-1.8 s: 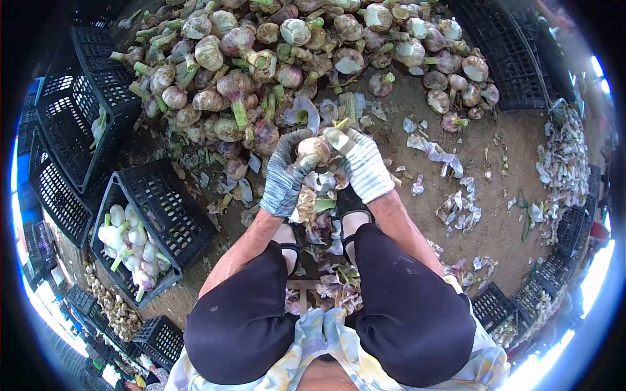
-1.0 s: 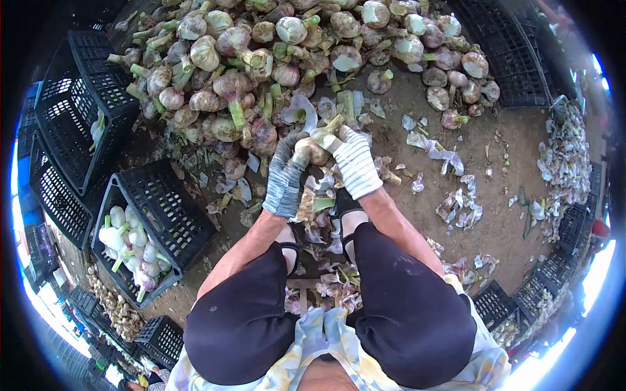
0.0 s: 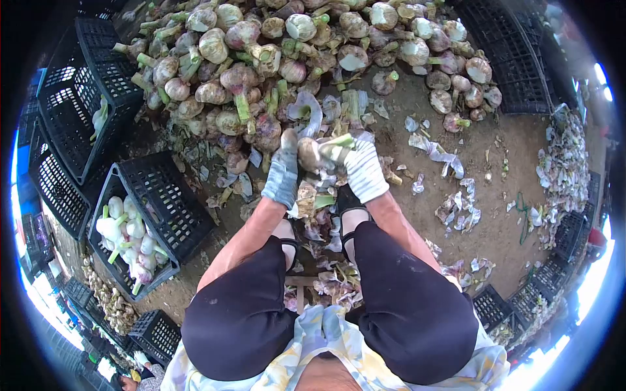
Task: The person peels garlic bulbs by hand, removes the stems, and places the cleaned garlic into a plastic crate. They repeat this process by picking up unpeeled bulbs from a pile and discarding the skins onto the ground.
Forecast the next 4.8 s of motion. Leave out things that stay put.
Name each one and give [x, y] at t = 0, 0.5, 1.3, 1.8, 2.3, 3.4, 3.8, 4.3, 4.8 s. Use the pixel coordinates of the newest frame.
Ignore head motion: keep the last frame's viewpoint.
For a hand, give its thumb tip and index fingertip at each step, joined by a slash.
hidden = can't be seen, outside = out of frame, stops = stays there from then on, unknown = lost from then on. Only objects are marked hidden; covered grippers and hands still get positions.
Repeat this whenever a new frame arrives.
small garlic bulb with green stem: [310, 153] [314, 159] [312, 163] [306, 160] [297, 159] [304, 158] [302, 148] [298, 160] [192, 125]
left hand: [295, 128]/[318, 137] [295, 137]/[307, 144] [298, 142]/[306, 138] [298, 142]/[301, 138] [279, 139]/[302, 139] [296, 143]/[299, 137] [293, 139]/[296, 132] [277, 136]/[290, 137] [199, 114]/[210, 105]
right hand: [328, 150]/[325, 143] [326, 155]/[325, 147] [314, 153]/[317, 137] [322, 164]/[324, 140] [335, 163]/[328, 146] [318, 159]/[319, 147] [312, 166]/[316, 157] [312, 185]/[316, 169] [455, 118]/[462, 116]

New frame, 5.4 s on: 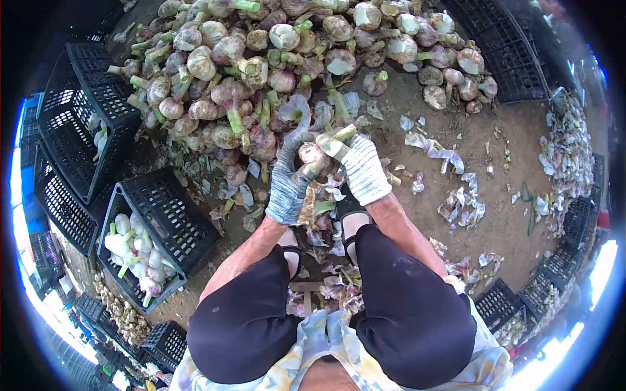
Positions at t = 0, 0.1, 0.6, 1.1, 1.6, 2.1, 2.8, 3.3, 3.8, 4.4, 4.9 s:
purplish garlic bulb with green stem: [314, 155] [313, 159] [297, 163] [295, 162] [305, 171] [301, 171] [298, 153] [293, 161] [90, 137] stops
brownish garlic bulb with stem: [375, 83] [375, 83] [375, 83] [375, 83] [375, 83] [375, 83] [375, 83] [375, 83] [341, 108] [300, 158] [288, 161]
left hand: [322, 166]/[312, 140] [312, 165]/[310, 142] [282, 148]/[302, 153] [295, 154]/[294, 137] [304, 165]/[306, 153] [283, 155]/[295, 153] [287, 137]/[289, 134] [269, 141]/[270, 139] [243, 132]/[249, 118] [295, 163]/[302, 144] [266, 140]/[301, 159]
right hand: [327, 143]/[322, 140] [326, 149]/[322, 144] [322, 159]/[318, 150] [323, 168]/[319, 162] [329, 172]/[328, 163] [334, 166]/[323, 139] [323, 182]/[311, 184] [341, 159]/[338, 141] [359, 106]/[358, 99] [321, 148]/[318, 144] [321, 153]/[321, 137]

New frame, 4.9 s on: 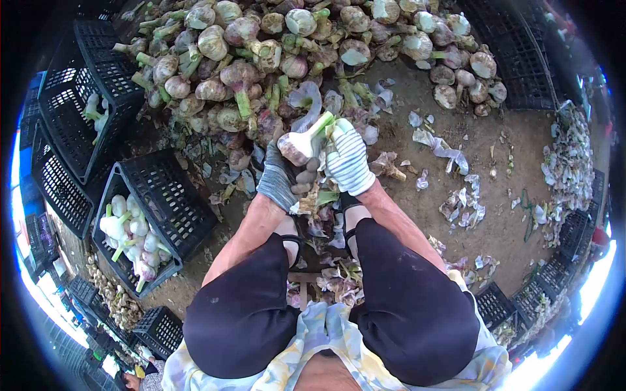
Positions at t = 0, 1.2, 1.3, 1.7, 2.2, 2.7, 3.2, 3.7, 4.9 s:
brownish garlic bulb with stem: [296, 148] [298, 152] [296, 149] [304, 161] [302, 150] [308, 148] [175, 118] [94, 114] [94, 114]
heap of loose garlic skins: hidden hidden hidden hidden hidden [333, 142] [339, 155] [434, 171] [436, 304]
left hand: [275, 125]/[311, 147] [268, 129]/[289, 125] [273, 127]/[286, 127] [287, 143]/[303, 147] [280, 136]/[288, 143] [284, 139]/[289, 146] [152, 128]/[156, 125] [186, 139]/[188, 135] [308, 346]/[307, 335]
right hand: [331, 142]/[332, 126] [352, 144]/[345, 128] [348, 149]/[336, 121] [328, 164]/[315, 147] [312, 195]/[304, 187] [338, 147]/[333, 117] [294, 206]/[282, 195] [399, 183]/[413, 164] [375, 333]/[377, 328]

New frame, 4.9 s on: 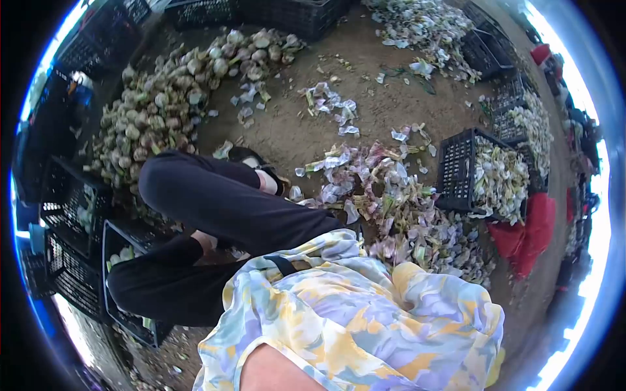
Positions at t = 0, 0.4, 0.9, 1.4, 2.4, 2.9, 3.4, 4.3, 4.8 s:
bunch of unpeeled garlic bulbs: [252, 55] [252, 55] [252, 55] [252, 55] [252, 55] [252, 55] [252, 55] [231, 76] [212, 76]
left hand: [228, 242]/[228, 238] [233, 242]/[232, 237] [185, 244]/[187, 243] [180, 226]/[183, 226] [223, 191]/[221, 196] [216, 147]/[220, 150] [202, 85]/[203, 90] [238, 44]/[231, 48] [182, 51]/[179, 54]
right hand: [363, 259]/[365, 256] [360, 248]/[363, 246] [311, 160]/[315, 152] [313, 164]/[320, 159] [270, 145]/[271, 144] [302, 147]/[305, 145] [286, 46]/[287, 46] [237, 67]/[247, 67] [218, 41]/[219, 43]

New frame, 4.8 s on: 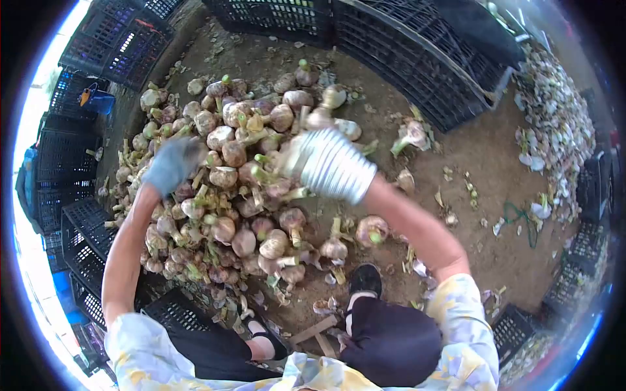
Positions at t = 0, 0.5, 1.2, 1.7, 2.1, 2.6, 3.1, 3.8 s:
large garlic bulb with thick stem: [415, 134] [415, 134] [415, 134] [381, 175] [301, 200] [158, 373] [331, 295] [234, 353]
bunch of unpeeled garlic bulbs: [274, 186] [308, 131] [277, 234] [214, 281] stops
left hand: [210, 155]/[207, 148] [314, 72]/[304, 68] [249, 218]/[252, 205] [375, 232]/[382, 221] [287, 281]/[292, 269] [201, 364]/[207, 362] [306, 294]/[312, 293] [215, 340]/[215, 334]
right hand: [286, 172]/[289, 160] [320, 105]/[327, 89] [310, 277]/[300, 264] [379, 180]/[391, 160] [303, 198]/[304, 186] [165, 375]/[146, 352] [331, 277]/[325, 284] [222, 343]/[225, 335]

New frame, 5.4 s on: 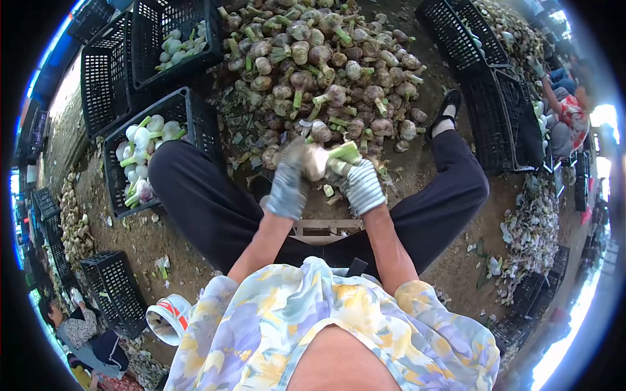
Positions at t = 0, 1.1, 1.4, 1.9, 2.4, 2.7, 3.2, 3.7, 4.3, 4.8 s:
large garlic bulb with thick stem: [315, 161] [307, 173] [302, 159] [306, 174] [306, 172] [302, 166] [306, 167] [302, 168] [140, 126] [140, 126]
dirty garlic bulb with stem: [320, 132] [320, 132] [320, 132] [320, 132] [320, 132] [320, 132] [320, 132] [320, 132] [317, 122] [308, 151]
left hand: [298, 146]/[311, 143] [289, 148]/[305, 152] [281, 147]/[294, 148] [304, 148]/[297, 151] [306, 152]/[292, 156] [291, 141]/[286, 148] [304, 152]/[290, 152] [298, 149]/[288, 149] [224, 141]/[221, 140] [313, 156]/[301, 134]
right hand: [330, 168]/[328, 161] [325, 188]/[325, 167] [353, 164]/[345, 158] [313, 171]/[317, 160] [321, 180]/[328, 157] [325, 188]/[328, 180] [315, 158]/[315, 157] [320, 175]/[318, 170] [321, 130]/[312, 118] [326, 146]/[323, 144]

